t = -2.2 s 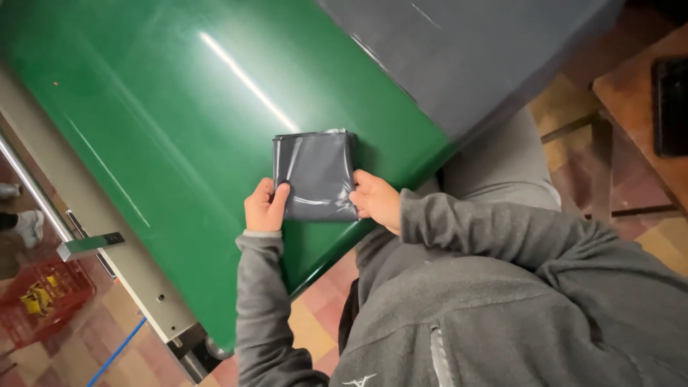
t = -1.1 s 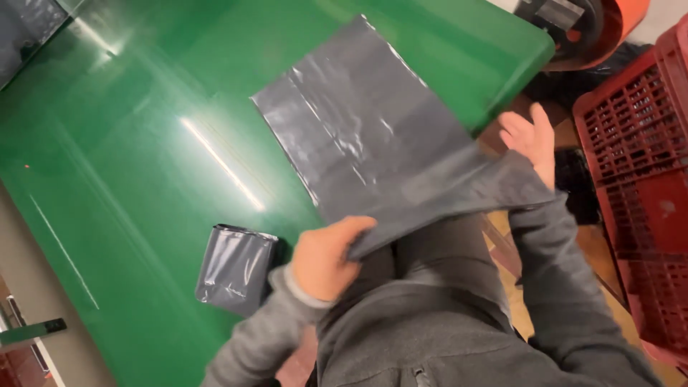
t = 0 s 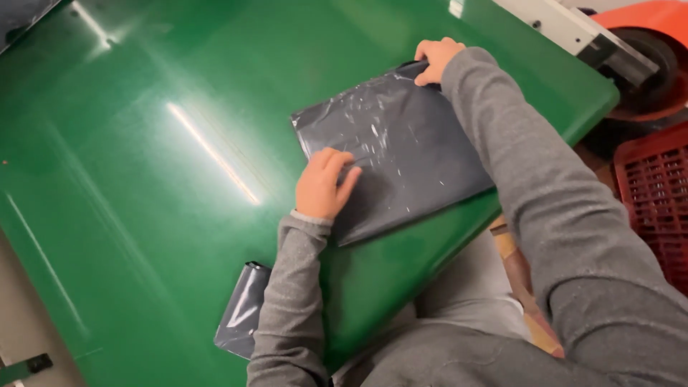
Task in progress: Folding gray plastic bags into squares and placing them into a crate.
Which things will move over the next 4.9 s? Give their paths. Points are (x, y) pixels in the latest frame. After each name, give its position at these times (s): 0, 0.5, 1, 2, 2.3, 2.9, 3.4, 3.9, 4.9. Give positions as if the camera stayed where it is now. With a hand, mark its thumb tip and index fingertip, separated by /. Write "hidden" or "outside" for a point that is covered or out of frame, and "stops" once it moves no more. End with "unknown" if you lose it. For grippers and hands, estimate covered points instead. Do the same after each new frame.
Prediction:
gray plastic bag: (243, 312) (243, 312) (243, 312) (243, 312) (243, 312) (294, 357) outside outside hidden
gray plastic bag: (396, 156) (411, 178) (446, 200) (463, 236) (406, 311) outside outside outside hidden
gray plastic bag: hidden hidden hidden hidden hidden hidden hidden (264, 331) (212, 367)
left hand: (353, 170)/(348, 158) (297, 152)/(338, 151) (382, 237)/(382, 233) (444, 204)/(432, 192) (373, 297)/(352, 285) (287, 355)/(269, 346) outside outside/(315, 385) outside
right hand: (419, 83)/(419, 56) (496, 186)/(487, 181) (499, 228)/(494, 215) (482, 252)/(478, 239) (419, 303)/(431, 267) outside/(324, 345) outside outside outside

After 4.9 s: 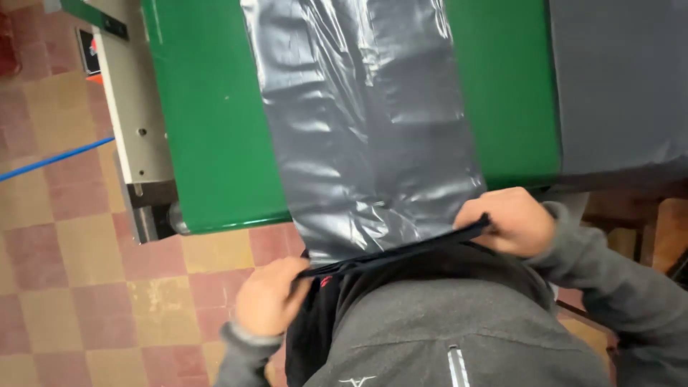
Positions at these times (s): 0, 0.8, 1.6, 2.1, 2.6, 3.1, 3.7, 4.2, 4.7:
gray plastic bag: (368, 134) (348, 84) (369, 97) (392, 118) (395, 119) (394, 136) (394, 65) stops
gray plastic bag: (626, 91) (626, 91) (626, 91) (626, 91) (626, 91) (626, 91) (644, 16) outside outside
left hand: (305, 276)/(304, 260) (251, 28)/(244, 30) (257, 76)/(291, 73) (327, 179)/(323, 177) (350, 94)/(361, 118) (390, 120)/(369, 106) (579, 130)/(610, 118) outside outside
right hand: (470, 233)/(458, 224) outside (448, 119)/(440, 114) (387, 176)/(379, 156) (420, 159)/(413, 146) (493, 233)/(471, 228) (630, 172)/(648, 152) outside outside

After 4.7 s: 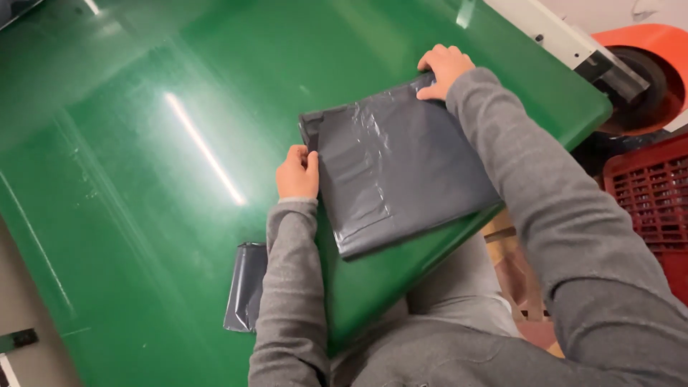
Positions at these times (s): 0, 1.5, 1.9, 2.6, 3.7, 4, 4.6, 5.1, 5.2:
gray plastic bag: (247, 288) (247, 288) (247, 288) (247, 288) (349, 301) outside outside hidden hidden
gray plastic bag: (400, 167) (452, 224) (460, 199) (430, 237) (348, 298) outside outside hidden hidden
left hand: (314, 154)/(306, 152) (437, 268)/(425, 262) (423, 197)/(409, 193) (363, 314)/(350, 304) unknown
right hand: (420, 96)/(422, 68) (432, 286)/(424, 270) (482, 244)/(474, 228) (429, 266)/(432, 243) (369, 309)/(369, 270) outside outside outside (663, 224)/(676, 209)

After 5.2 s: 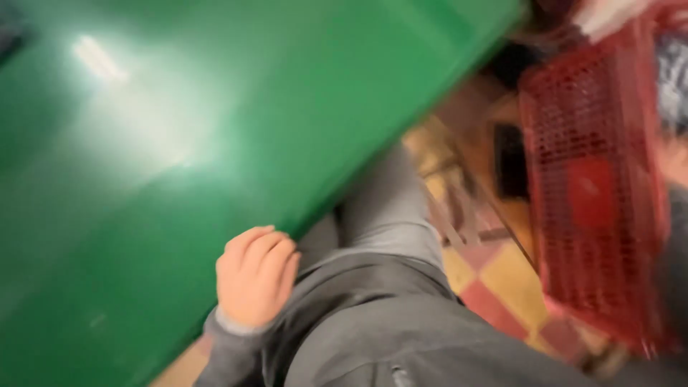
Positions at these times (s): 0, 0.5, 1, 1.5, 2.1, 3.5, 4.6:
gray plastic bag: hidden (26, 167) (78, 251) (132, 184) (126, 198) (122, 209) (183, 190)
left hand: (295, 252)/(292, 242) (161, 311)/(105, 295) outside outside (16, 208)/(43, 189) (149, 288)/(144, 290) (160, 198)/(145, 218)
right hand: (596, 84)/(608, 66) (284, 239)/(263, 184) (257, 292)/(249, 286) (112, 103)/(103, 79) (113, 109)/(97, 83) (172, 270)/(140, 265) (230, 192)/(224, 180)

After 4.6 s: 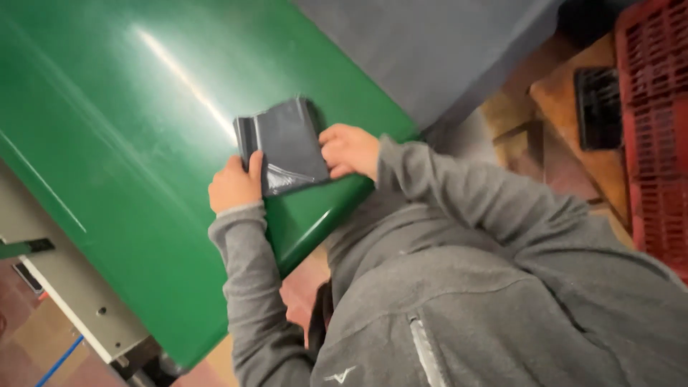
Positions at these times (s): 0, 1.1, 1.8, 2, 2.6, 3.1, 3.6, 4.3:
gray plastic bag: (282, 147) (268, 50) stops
gray plastic bag: (435, 48) outside outside outside outside outside outside outside
left hand: (259, 153)/(243, 170) (458, 12)/outside outside outside outside outside (414, 1)/(408, 1) outside
right hand: (326, 154)/(319, 141) outside outside outside outside outside (423, 7)/outside outside

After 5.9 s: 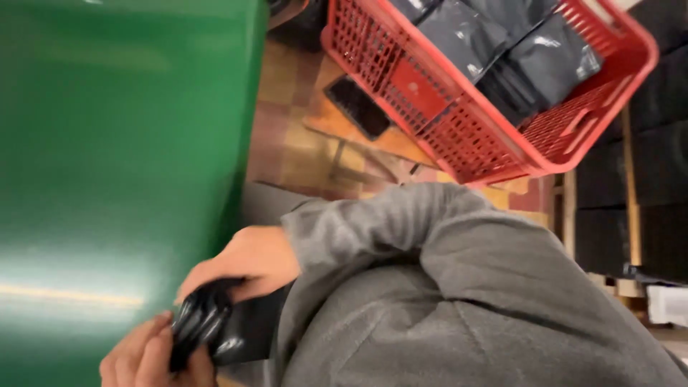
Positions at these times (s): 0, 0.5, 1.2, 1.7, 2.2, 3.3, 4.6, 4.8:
gray plastic bag: (215, 328) outside hidden hidden hidden hidden hidden hidden
gray plastic bag: (228, 320) outside hidden hidden hidden hidden hidden hidden
right hand: (239, 300)/(183, 290) outside (308, 94)/(289, 52) outside outside outside outside (185, 386)/(168, 381)

